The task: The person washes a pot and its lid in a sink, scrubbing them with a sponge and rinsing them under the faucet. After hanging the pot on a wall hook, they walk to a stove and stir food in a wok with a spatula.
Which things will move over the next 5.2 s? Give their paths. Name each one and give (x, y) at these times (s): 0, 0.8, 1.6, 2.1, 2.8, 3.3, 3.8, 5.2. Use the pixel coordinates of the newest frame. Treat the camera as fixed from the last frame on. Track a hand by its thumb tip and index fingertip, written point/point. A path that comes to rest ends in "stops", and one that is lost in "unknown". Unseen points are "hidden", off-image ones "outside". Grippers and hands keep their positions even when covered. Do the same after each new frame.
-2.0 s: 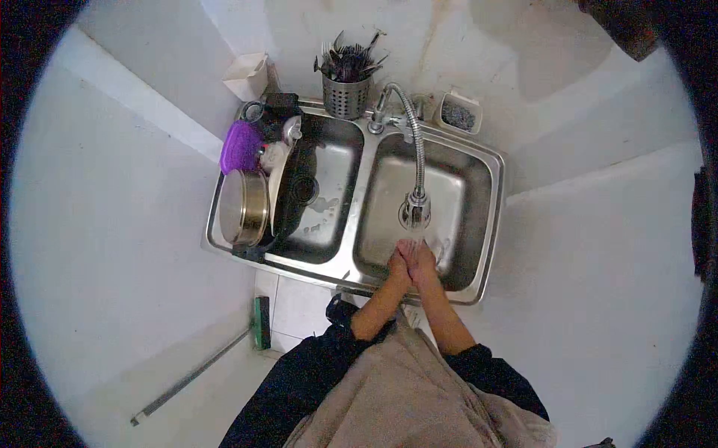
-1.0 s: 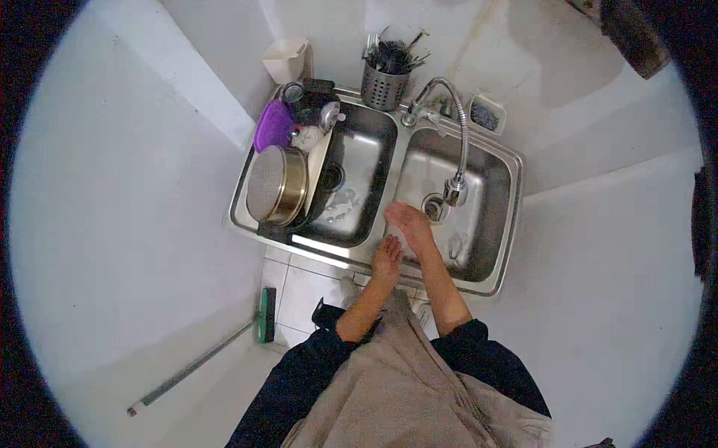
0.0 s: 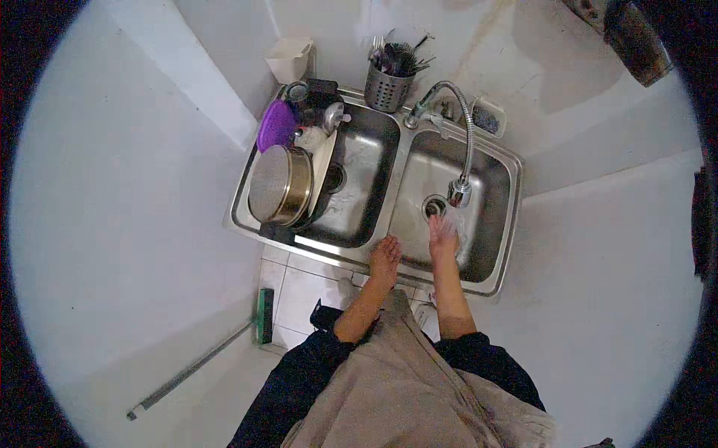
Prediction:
chrome faucet lever: (439, 123) (439, 123) (446, 121) (457, 114) hidden hidden hidden hidden
left hand: (381, 240)/(391, 236) (432, 241)/(438, 243) (416, 228)/(418, 220) (424, 220)/(424, 215) (430, 269)/(423, 264) (414, 408)/(416, 410) outside outside
right hand: (452, 223)/(443, 215) (433, 248)/(434, 239) (445, 136)/(445, 127) (481, 120)/(480, 110) (452, 345)/(455, 343) outside outside outside

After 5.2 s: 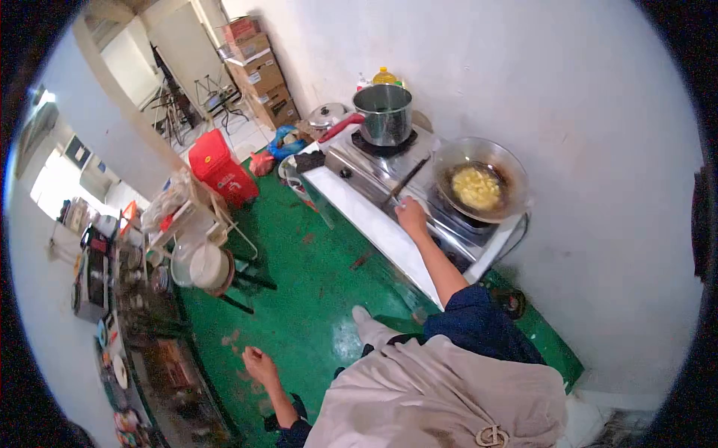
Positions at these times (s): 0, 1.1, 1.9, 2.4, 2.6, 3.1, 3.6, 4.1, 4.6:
metal spatula with dark wooden handle: (405, 183) (418, 171) (484, 186) (478, 171) (469, 170) (464, 160) (464, 170) (467, 158) (471, 152)
left hand: (262, 355)/(259, 354) (266, 232)/(268, 233) (281, 240)/(281, 243) (286, 231)/(283, 234) (288, 208)/(288, 215) (290, 222)/(291, 222) (284, 224)/(285, 224) stops
right hand: (396, 209)/(403, 207) (387, 222)/(397, 221) (489, 213)/(493, 214) (501, 175)/(506, 180) (489, 175)/(492, 183) (469, 181)/(475, 181) (481, 180)/(488, 187) (473, 184)/(479, 177) (475, 180)/(480, 174)

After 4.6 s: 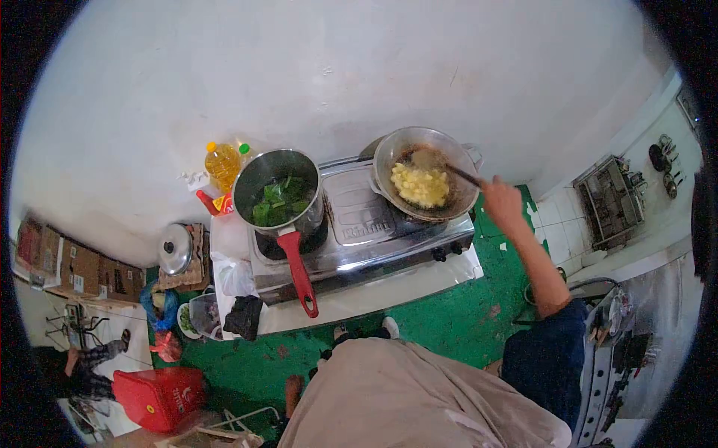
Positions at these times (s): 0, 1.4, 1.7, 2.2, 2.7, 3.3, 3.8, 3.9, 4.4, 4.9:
metal spatula with dark wooden handle: (455, 170) (472, 178) (452, 196) (472, 169) (442, 199) (473, 169) (445, 202) (450, 197) (455, 185) (462, 174)
left hand: (304, 377)/(301, 378) (307, 360)/(305, 360) (310, 368)/(307, 370) (311, 361)/(309, 363) (310, 364)/(308, 365) (306, 365)/(304, 366) (308, 373)/(306, 375) (307, 367)/(306, 370) (315, 369)/(311, 369) (314, 369)/(308, 365)
right hand: (490, 195)/(485, 185) (498, 195)/(500, 196) (478, 209)/(476, 205) (501, 194)/(501, 188) (467, 209)/(466, 206) (497, 197)/(497, 189) (471, 216)/(467, 209) (476, 214)/(473, 205) (480, 209)/(479, 202) (496, 202)/(495, 194)

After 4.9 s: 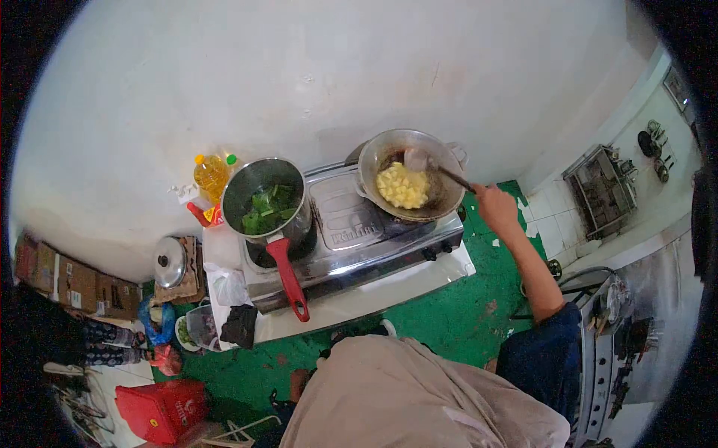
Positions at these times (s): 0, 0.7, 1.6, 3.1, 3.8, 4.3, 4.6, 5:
metal spatula with dark wooden handle: (445, 172) (430, 193) (437, 198) (450, 170) (435, 198) (461, 165) (449, 190) (436, 183)
right hand: (481, 198)/(479, 190) (456, 199)/(455, 198) (463, 210)/(462, 205) (478, 196)/(478, 190) (462, 213)/(460, 205) (487, 178)/(486, 175) (473, 178)/(473, 182) (463, 192)/(462, 188)

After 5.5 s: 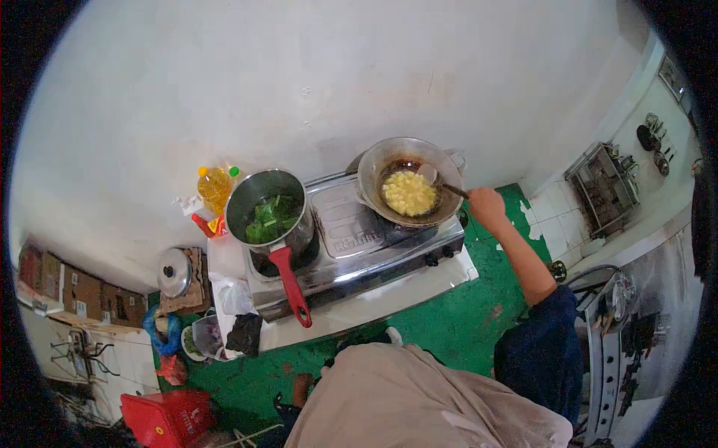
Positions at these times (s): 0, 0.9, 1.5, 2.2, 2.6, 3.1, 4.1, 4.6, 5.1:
metal spatula with dark wooden handle: (447, 186) (451, 191) (437, 198) (431, 211) (438, 201) (459, 181) (454, 181) (435, 214) (453, 174)
right hand: (474, 200)/(476, 201) (477, 204)/(479, 203) (465, 213)/(462, 205) (456, 222)/(454, 216) (467, 219)/(463, 209) (479, 204)/(483, 201) (475, 215)/(475, 205) (458, 225)/(454, 221) (471, 207)/(472, 201)

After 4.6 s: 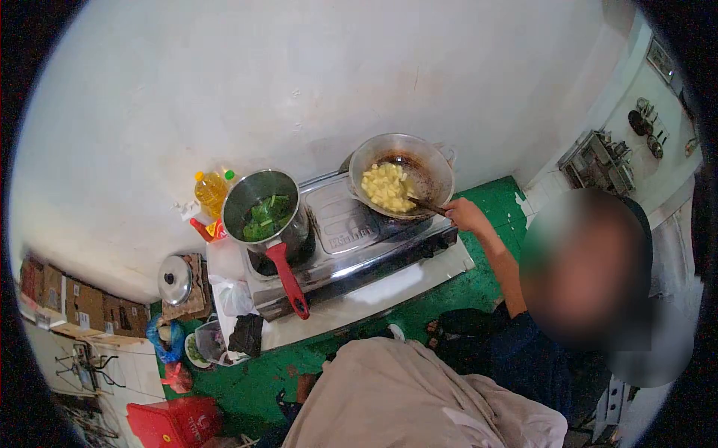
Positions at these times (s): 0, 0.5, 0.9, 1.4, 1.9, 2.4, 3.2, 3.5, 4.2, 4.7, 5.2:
metal spatula with dark wooden handle: (425, 205) (441, 164) (427, 196) (429, 195) (450, 172) (414, 190) (439, 175) (433, 192) (440, 163) (422, 199) (446, 166)
diced yellow potatoes: (387, 187) (403, 183) (391, 187) (394, 186) (401, 184) (392, 180) (397, 185) (397, 184) (399, 184) (390, 187) (402, 183)
right hand: (448, 214)/(445, 210) (460, 195)/(461, 190) (448, 207)/(445, 200) (458, 209)/(452, 199) (459, 154)/(462, 152) (438, 187)/(439, 189) (460, 174)/(462, 175) (459, 196)/(456, 191) (469, 193)/(464, 182) (448, 210)/(446, 201) (471, 196)/(469, 186)

